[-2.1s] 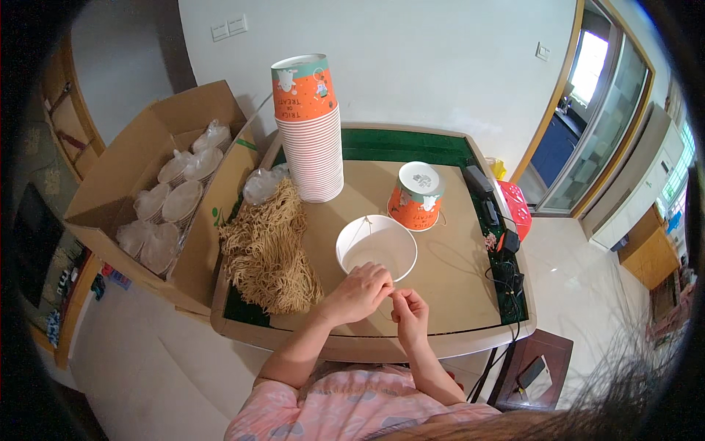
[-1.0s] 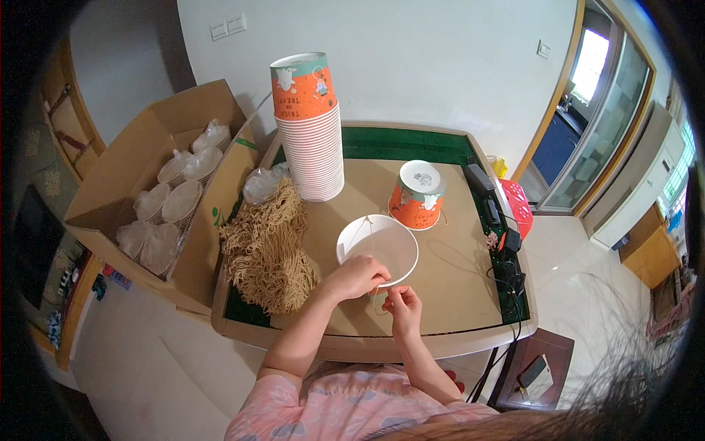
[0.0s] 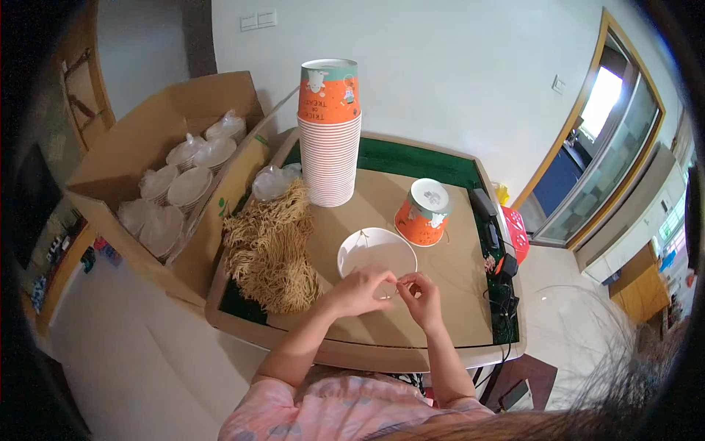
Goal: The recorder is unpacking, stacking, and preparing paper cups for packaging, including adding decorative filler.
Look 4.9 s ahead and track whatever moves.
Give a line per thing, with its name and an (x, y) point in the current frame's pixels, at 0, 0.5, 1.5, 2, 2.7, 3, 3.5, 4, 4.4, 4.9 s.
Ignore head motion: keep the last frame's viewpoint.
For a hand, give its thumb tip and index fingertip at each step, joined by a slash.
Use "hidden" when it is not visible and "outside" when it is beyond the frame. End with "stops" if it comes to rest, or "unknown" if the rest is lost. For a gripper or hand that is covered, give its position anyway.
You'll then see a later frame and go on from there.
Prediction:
orange paper cup with twine handle: (377, 257) (383, 265) (382, 265) (379, 266) (373, 268) stops
left hand: (390, 290)/(390, 282) (379, 274)/(378, 255) (391, 293)/(392, 290) (391, 299)/(395, 300) (392, 291)/(390, 292) (391, 291)/(390, 285) unknown

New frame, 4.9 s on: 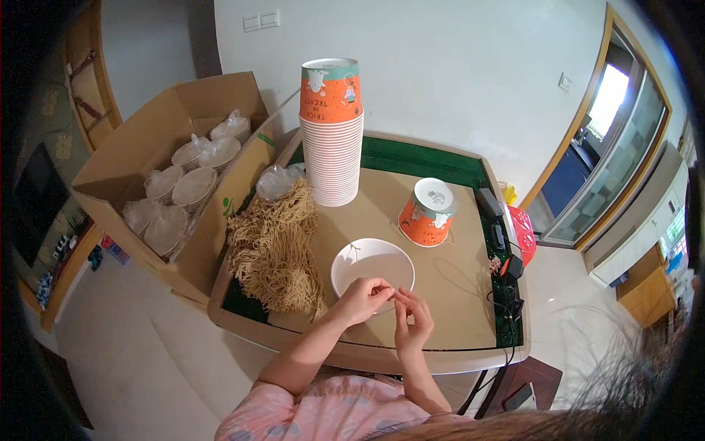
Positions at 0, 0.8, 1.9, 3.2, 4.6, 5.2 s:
orange paper cup with twine handle: (372, 269) (372, 270) (368, 283) (364, 292) (371, 298) (432, 178)
piece of twine: (394, 293) (394, 299) (393, 295) (403, 292) (372, 253) (432, 189)
left hand: (391, 291)/(391, 293) (390, 301)/(387, 297) (388, 296)/(387, 294) (396, 293)/(393, 291) (341, 255)/(340, 255) (394, 191)/(389, 188)
right hand: (398, 302)/(399, 297) (397, 298)/(397, 298) (396, 301)/(396, 297) (407, 295)/(406, 292) (405, 261)/(403, 262) (472, 198)/(470, 202)

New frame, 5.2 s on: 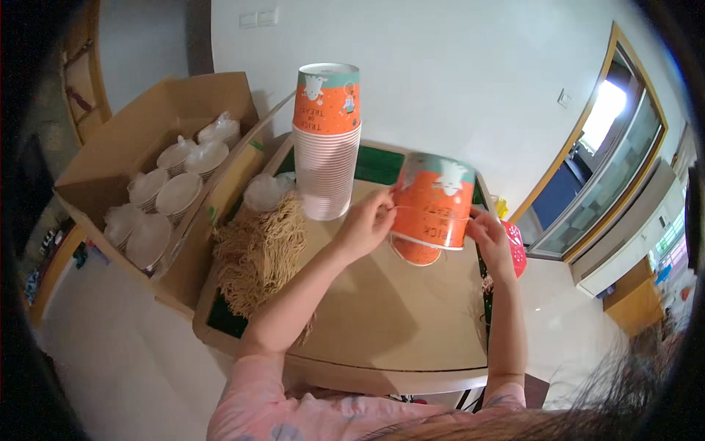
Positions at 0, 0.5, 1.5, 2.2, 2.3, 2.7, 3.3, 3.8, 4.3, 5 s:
orange paper cup with twine handle: (433, 202) (431, 224) (415, 232) stops
orange paper cup: (327, 99) (327, 99) (325, 100) (325, 75) (327, 77) (328, 67) (382, 294) (380, 314) stops
piece of twine: hidden hidden hidden hidden hidden hidden hidden hidden (278, 284) (339, 363)
left hand: (392, 213)/(387, 210) (398, 243)/(396, 242) (299, 103)/(296, 103) (324, 89)/(303, 66) (338, 72)/(315, 49) (309, 45)/(305, 44) (337, 285)/(340, 283) (267, 314)/(264, 311) (281, 282)/(276, 283) (357, 387)/(360, 382)
right hand: (472, 223)/(470, 227) (447, 253)/(446, 256) (359, 143)/(359, 110) (364, 116)/(358, 73) (353, 100)/(340, 58) (350, 110)/(362, 67) (422, 282)/(424, 262) (442, 314)/(445, 297) (388, 363)/(383, 357) (357, 368)/(347, 364)

